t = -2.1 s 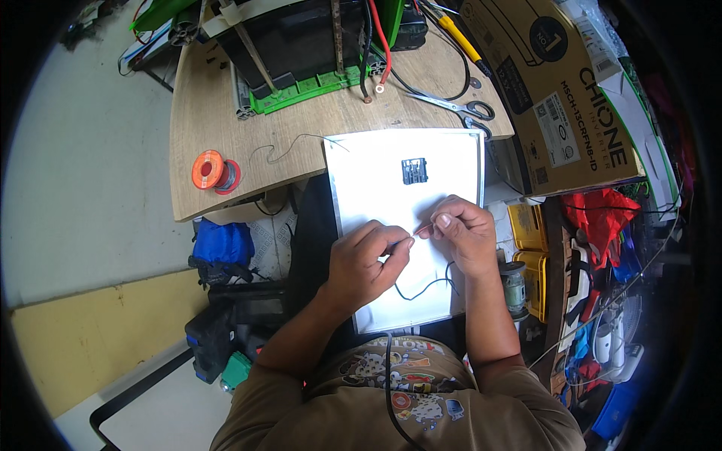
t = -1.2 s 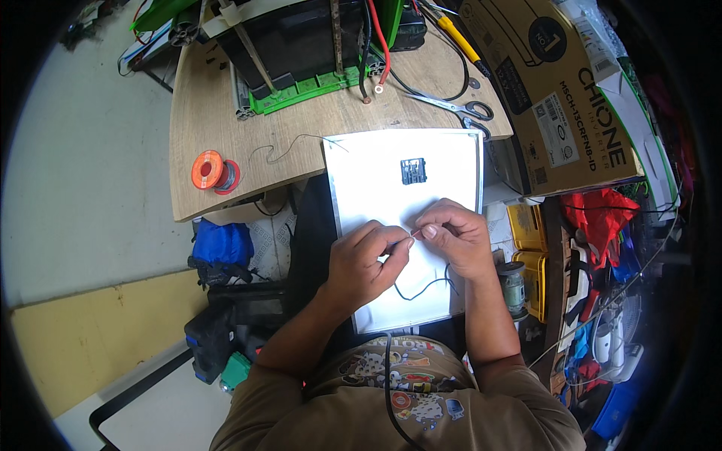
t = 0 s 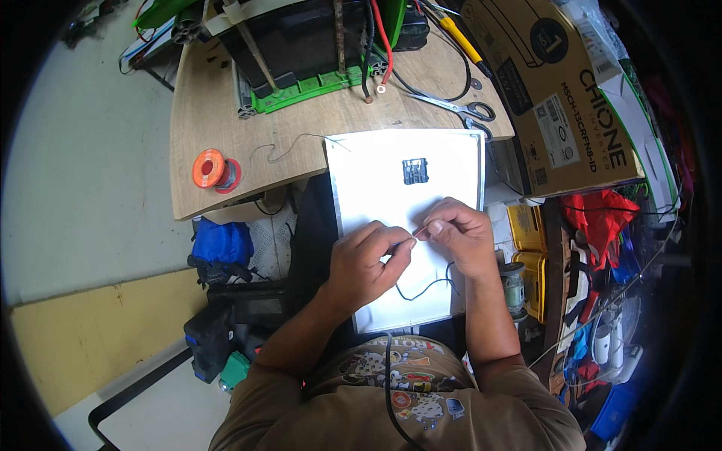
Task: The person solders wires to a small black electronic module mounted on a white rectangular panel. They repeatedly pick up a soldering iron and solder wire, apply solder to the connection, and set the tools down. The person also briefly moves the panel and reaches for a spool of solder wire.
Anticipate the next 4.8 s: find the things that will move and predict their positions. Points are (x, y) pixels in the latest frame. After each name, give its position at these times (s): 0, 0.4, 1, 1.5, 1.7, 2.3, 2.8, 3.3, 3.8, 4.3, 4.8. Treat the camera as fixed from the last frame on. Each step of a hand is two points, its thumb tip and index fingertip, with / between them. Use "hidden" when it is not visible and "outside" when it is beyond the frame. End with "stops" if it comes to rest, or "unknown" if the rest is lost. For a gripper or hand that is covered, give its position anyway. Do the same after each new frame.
yellow-handled soldering iron: (448, 24) (448, 24) (472, 15) (625, 145) (650, 230) (654, 177) (481, 187) (457, 176) (454, 168) (443, 174) (442, 175)
thin black cable: (411, 299) (405, 292) (376, 223) (381, 222) (382, 227) (381, 216) (376, 200) (376, 203) (372, 204) stops
left hand: (407, 246)/(406, 239) (384, 245)/(382, 238) (314, 161)/(310, 156) (327, 156)/(323, 151) (326, 161)/(322, 154) (325, 166)/(321, 157) (305, 153)/(302, 147) (304, 156)/(302, 148) (304, 155)/(300, 150) (306, 154)/(300, 148) (311, 155)/(305, 149)
right hand: (430, 225)/(428, 228) (519, 71)/(513, 70) (476, 35)/(472, 25) (639, 199)/(613, 191) (649, 272)/(622, 248) (627, 216)/(635, 220) (515, 195)/(503, 179) (498, 175)/(488, 183) (493, 184)/(483, 169) (484, 192)/(477, 175) (480, 197)/(478, 178)

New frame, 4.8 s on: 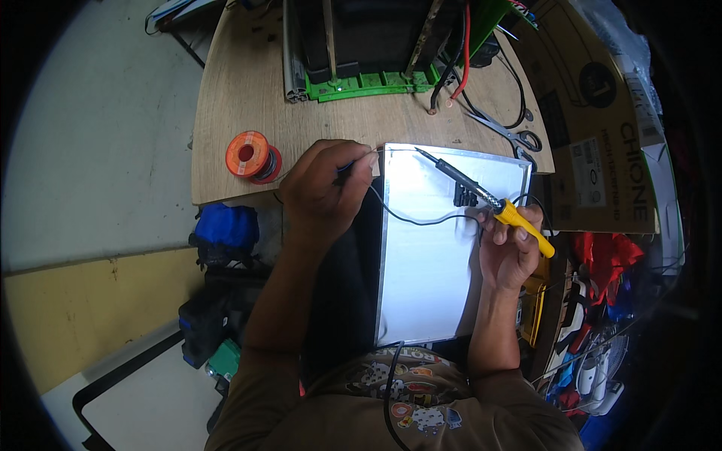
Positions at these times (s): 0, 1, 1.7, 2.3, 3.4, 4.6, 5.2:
yellow-handled soldering iron: (507, 212) (506, 214) (544, 223) (540, 237) (510, 210) stops
thin black cable: (420, 223) (420, 228) (425, 233) (439, 273) (446, 260) stops
left hand: (366, 159)/(362, 151) (367, 162)/(363, 154) (372, 165)/(369, 161) (386, 194)/(380, 195) (406, 173)/(400, 185) (404, 171)/(400, 179) (403, 169)/(400, 176)
right hand: (522, 232)/(523, 212) (522, 234)/(521, 216) (562, 246)/(558, 227) (559, 257)/(552, 238) (531, 232)/(530, 213) (525, 239)/(526, 214) (522, 239)/(525, 214)

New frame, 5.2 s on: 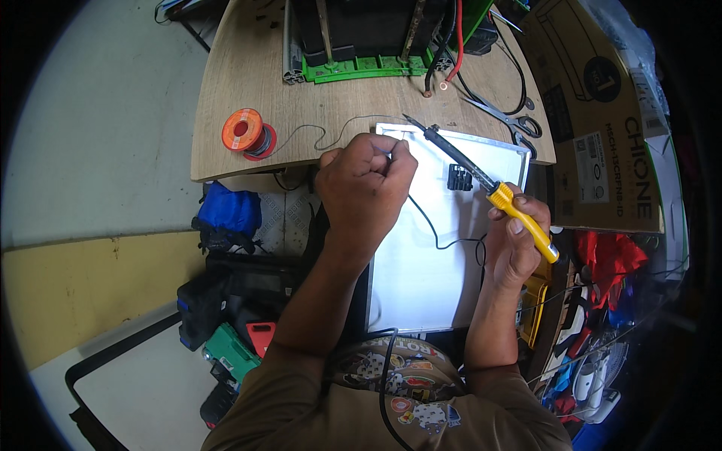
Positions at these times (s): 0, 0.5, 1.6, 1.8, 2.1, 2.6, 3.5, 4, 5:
yellow-handled soldering iron: (501, 196) (500, 196) (500, 196) (499, 196) (499, 196) (521, 190) (505, 187) stops
right hand: (517, 224)/(521, 199) (513, 225)/(518, 202) (513, 224)/(518, 201) (512, 225)/(517, 201) (512, 225)/(516, 202) (541, 209)/(533, 187) (533, 199)/(522, 189) stops

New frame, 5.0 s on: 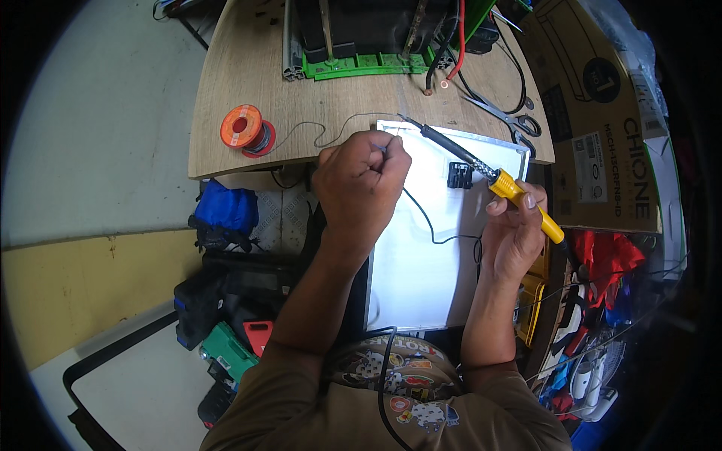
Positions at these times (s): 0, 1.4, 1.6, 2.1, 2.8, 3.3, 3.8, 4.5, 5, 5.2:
yellow-handled soldering iron: (503, 184) (507, 183) (511, 183) (510, 179) (504, 181) (505, 181) (510, 183) (517, 177) (503, 172) (502, 179)
thin black cable: (432, 235) (432, 239) (423, 250) (414, 253) (417, 232) (418, 233) (417, 236) (442, 271) (437, 273) (418, 255)
left hand: (394, 147)/(388, 150) (390, 152)/(385, 146) (371, 161)/(390, 148) (389, 167)/(401, 154) (386, 141)/(358, 122) (382, 141)/(365, 117) (384, 144)/(379, 132) (463, 204)/(463, 197) (452, 189)/(454, 184) (408, 165)/(411, 165)
right hand: (533, 198)/(518, 186) (537, 197)/(523, 185) (539, 197)/(524, 184) (539, 195)/(524, 183) (532, 194)/(519, 184) (535, 195)/(521, 183) (539, 198)/(524, 186) (507, 219)/(529, 197) (481, 212)/(512, 192) (503, 217)/(513, 192)

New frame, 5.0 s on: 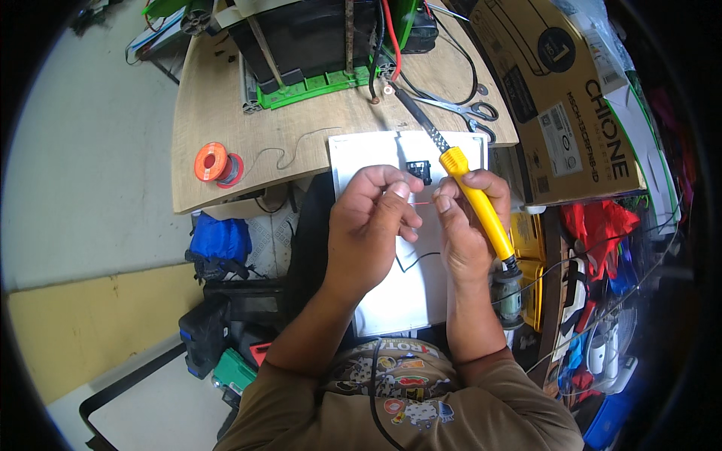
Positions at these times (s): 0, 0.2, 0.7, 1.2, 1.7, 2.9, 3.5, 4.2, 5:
yellow-handled soldering iron: (453, 161) (453, 168) (459, 171) (452, 170) (451, 168) (449, 166) (450, 167) (539, 166) (466, 28)
thin black cable: (404, 269) (385, 255) (380, 233) (381, 232) (380, 232) hidden (379, 230) (384, 247) (384, 272)
left hand: (404, 187)/(408, 182) (361, 172)/(366, 172) (338, 153)/(321, 140) (344, 151)/(315, 133) (342, 150)/(312, 132) unknown
right hand: (439, 203)/(466, 178) (461, 204)/(469, 178) (502, 188)/(476, 167) (494, 187)/(473, 168) (493, 187)/(472, 165) (493, 187)/(473, 164) (494, 187)/(472, 163) (563, 186)/(550, 170) (488, 42)/(473, 40)

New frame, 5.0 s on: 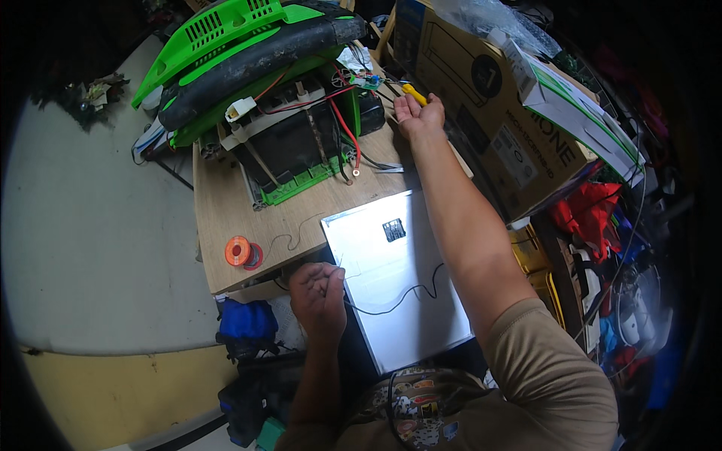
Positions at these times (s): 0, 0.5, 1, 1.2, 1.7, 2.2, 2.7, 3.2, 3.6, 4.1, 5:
thin black cable: (386, 312) (384, 311) (388, 313) (390, 315) (394, 317) (396, 313) (402, 313) (407, 315) (406, 316) (403, 304) (401, 304)
black-handled scissors: (393, 170) (393, 170) (393, 170) (415, 172) (418, 171) (429, 166) (418, 277) (415, 279) (423, 277) (422, 282) (424, 275)
left hand: (337, 274)/(316, 264) (333, 276)/(312, 267) (332, 276)/(313, 266) (339, 277)/(327, 263) (347, 277)/(342, 263) (354, 265)/(353, 255) (383, 262)/(384, 251) (390, 264)/(392, 261) (388, 266)/(389, 262) (374, 256)/(375, 250) (373, 261)/(374, 253)
right hand: (432, 94)/(420, 96) (423, 88)/(408, 89) (446, 162)/(435, 150) (446, 176)/(428, 157) (450, 175)/(433, 157) (460, 173)/(447, 148) (454, 310)/(426, 281) (437, 313)/(416, 284) (438, 303)/(424, 277) (440, 313)/(425, 288) (439, 297)/(434, 272)

